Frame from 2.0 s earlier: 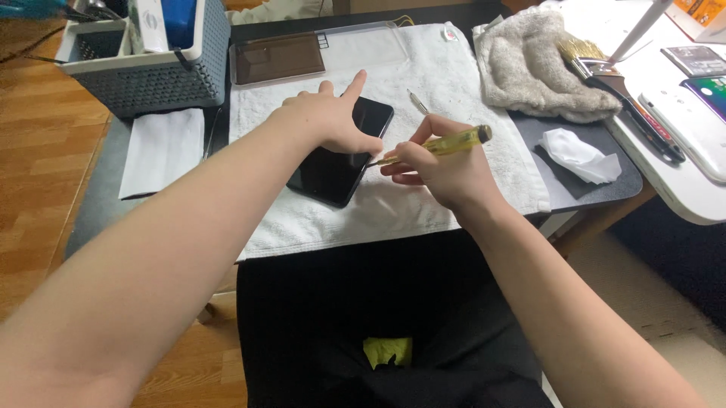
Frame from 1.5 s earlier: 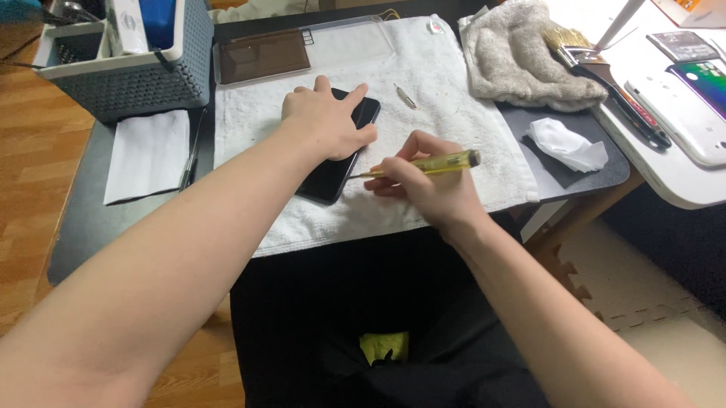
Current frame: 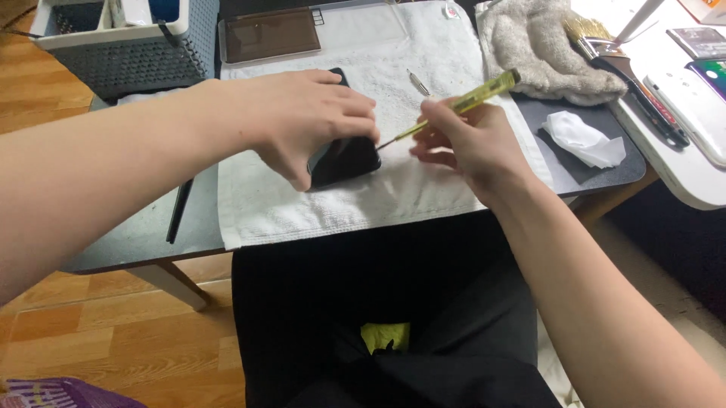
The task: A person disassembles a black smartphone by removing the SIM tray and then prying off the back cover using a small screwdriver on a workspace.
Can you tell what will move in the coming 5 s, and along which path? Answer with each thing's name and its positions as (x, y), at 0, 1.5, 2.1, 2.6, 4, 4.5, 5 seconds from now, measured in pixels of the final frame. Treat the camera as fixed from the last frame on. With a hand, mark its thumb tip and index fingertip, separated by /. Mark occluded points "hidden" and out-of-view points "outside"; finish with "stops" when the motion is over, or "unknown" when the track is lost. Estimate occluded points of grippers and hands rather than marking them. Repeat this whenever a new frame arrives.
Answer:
yellow-handled screwdriver: (454, 108) (436, 77) (436, 77) (440, 101) (418, 80) (436, 102) (447, 128)
left hand: (304, 192)/(373, 143) (315, 181)/(368, 134) (320, 190)/(376, 143) (316, 185)/(377, 141) stops
right hand: (422, 104)/(422, 122) (409, 78)/(408, 108) (414, 84)/outside (415, 121)/(433, 109) (387, 102)/(441, 118) (400, 110)/(448, 140) (406, 130)/(438, 155)

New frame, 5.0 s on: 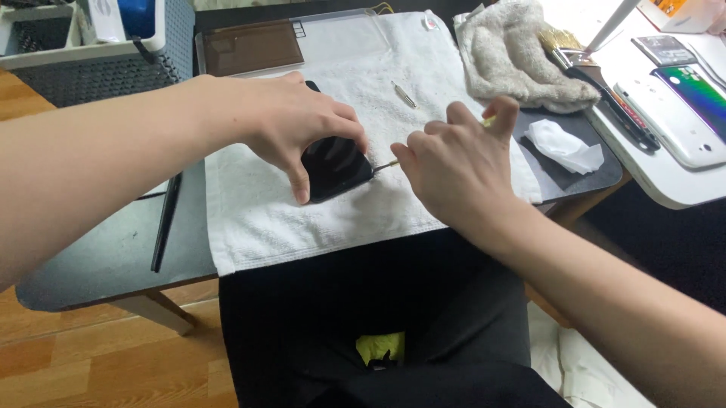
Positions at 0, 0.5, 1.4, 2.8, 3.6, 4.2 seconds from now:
yellow-handled screwdriver: (437, 143) (431, 132) (437, 149) (432, 98) (432, 90) (431, 90)
left hand: (306, 205)/(364, 150) (303, 210)/(370, 169) (294, 204)/(371, 169) (336, 216)/(383, 155) (354, 200)/(377, 137) (346, 209)/(374, 141)
right hand: (396, 146)/(429, 169) (390, 144)/(434, 169) (413, 150)/(426, 172) (405, 130)/(434, 137) (411, 116)/(421, 114) (405, 116)/(413, 115)

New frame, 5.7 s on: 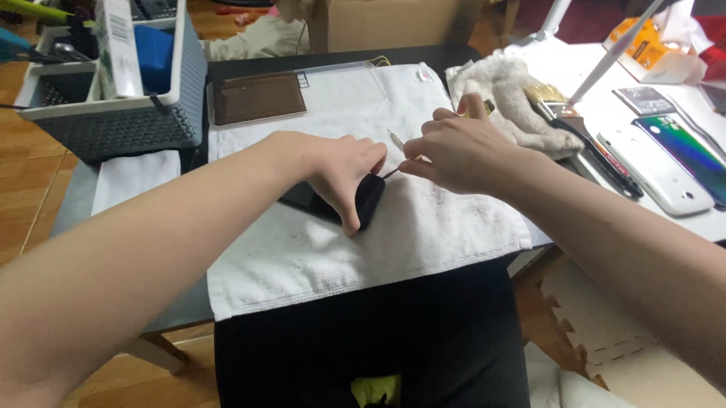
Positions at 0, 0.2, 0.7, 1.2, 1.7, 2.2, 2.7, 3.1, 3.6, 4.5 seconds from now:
yellow-handled screwdriver: (437, 142) (444, 152) (436, 146) (432, 140) (422, 132) (402, 136) (412, 137) (412, 130) (411, 138) (411, 154)
left hand: (351, 241)/(370, 178) (354, 239)/(368, 176) (355, 239)/(366, 176) (355, 238)/(365, 176) (355, 236)/(365, 177) (353, 236)/(364, 174) (354, 239)/(361, 177) (355, 237)/(362, 174) (352, 238)/(372, 165) (347, 244)/(353, 178)
right hand: (398, 170)/(418, 169) (403, 175)/(418, 174) (401, 170)/(406, 167) (401, 168)/(402, 166) (373, 177)/(408, 167) (361, 180)/(400, 167) (367, 174)/(389, 162) (376, 162)/(399, 154) (383, 165)/(392, 152) (393, 184)/(388, 188)

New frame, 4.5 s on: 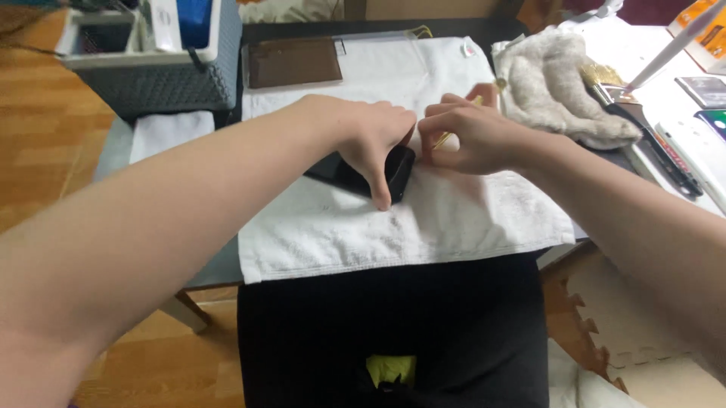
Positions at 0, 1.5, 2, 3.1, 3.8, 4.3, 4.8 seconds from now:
yellow-handled screwdriver: (456, 127) (444, 105) (449, 106) (445, 108) (449, 111) (439, 101) (450, 108)
right hand: (433, 158)/(426, 161) (409, 138)/(430, 137) (408, 144)/(430, 137) (399, 143)/(425, 142) (403, 142)/(422, 138) (398, 138)/(418, 140) (413, 148)/(431, 141)

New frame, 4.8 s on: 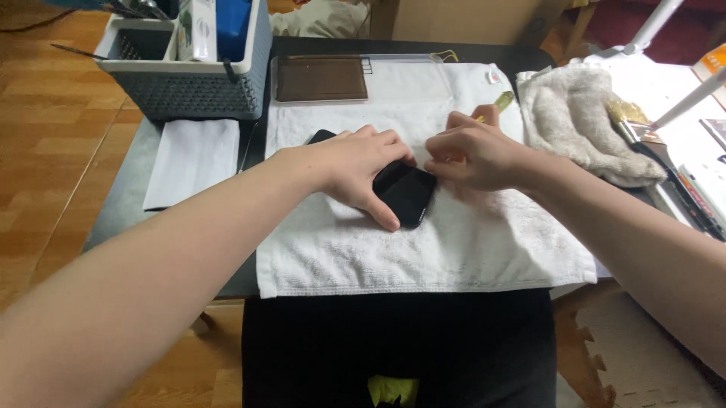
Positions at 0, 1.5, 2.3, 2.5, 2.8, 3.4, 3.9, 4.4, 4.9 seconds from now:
yellow-handled screwdriver: (467, 137) (488, 158) (492, 167) (495, 165) (517, 175) (517, 180) (519, 141) (490, 109) (469, 103)
right hand: (428, 174)/(446, 168) (421, 212)/(453, 183) (425, 200)/(466, 195) (428, 198)/(457, 189) (458, 191)/(450, 169) (497, 176)/(503, 123) (486, 128)/(471, 147) (453, 114)/(449, 142) (435, 118)/(438, 148)

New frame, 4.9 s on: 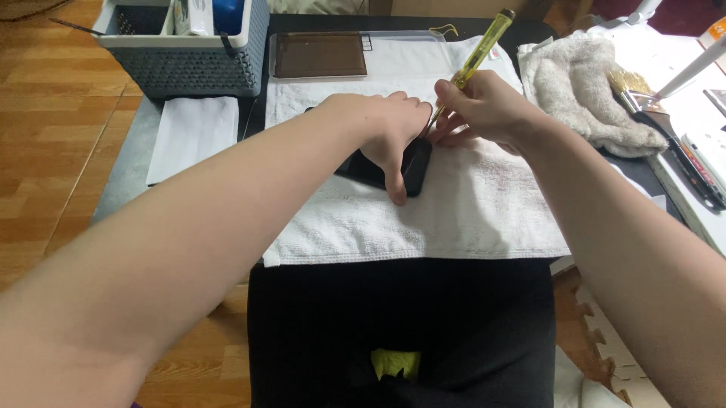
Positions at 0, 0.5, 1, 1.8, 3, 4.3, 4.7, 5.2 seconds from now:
black smartphone: (368, 153) (368, 156) (368, 155) (370, 155) (367, 157) (343, 133) (373, 144) (376, 149)
yellow-handled screwdriver: (468, 70) (460, 73) (448, 68) (470, 84) (455, 77) (516, 140) (538, 138) (529, 156)
left hand: (401, 208)/(415, 134) (401, 206)/(405, 140) (402, 205)/(406, 145) (401, 210)/(408, 137) (400, 213)/(401, 136) (327, 63)/(330, 72) (337, 110)/(339, 112) (434, 186)/(429, 125)
right hand: (435, 87)/(438, 118) (428, 91)/(429, 125) (422, 87)/(431, 117) (439, 85)/(437, 111) (420, 86)/(427, 109) (480, 128)/(480, 138) (497, 125)/(494, 139) (482, 147)/(488, 165)

